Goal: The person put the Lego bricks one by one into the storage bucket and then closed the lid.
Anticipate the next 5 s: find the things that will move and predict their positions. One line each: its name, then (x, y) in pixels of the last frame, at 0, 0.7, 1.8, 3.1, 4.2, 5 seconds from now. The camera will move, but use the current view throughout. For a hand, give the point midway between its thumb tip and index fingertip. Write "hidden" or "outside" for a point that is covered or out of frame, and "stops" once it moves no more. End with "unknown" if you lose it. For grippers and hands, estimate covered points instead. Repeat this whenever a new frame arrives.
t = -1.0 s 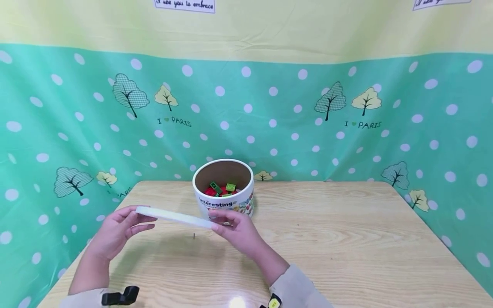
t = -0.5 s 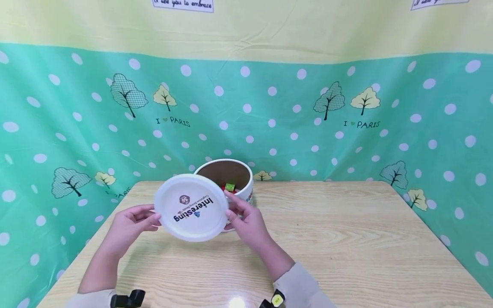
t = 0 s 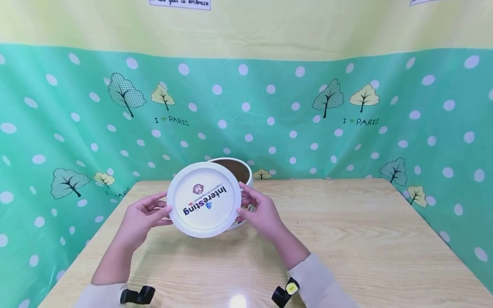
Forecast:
round white bucket lid: (203, 199) (214, 189) (223, 172) (221, 176) stops
left hand: (166, 202) (178, 192) (193, 179) stops
right hand: (234, 198) (243, 187) (249, 174) (242, 175) stops

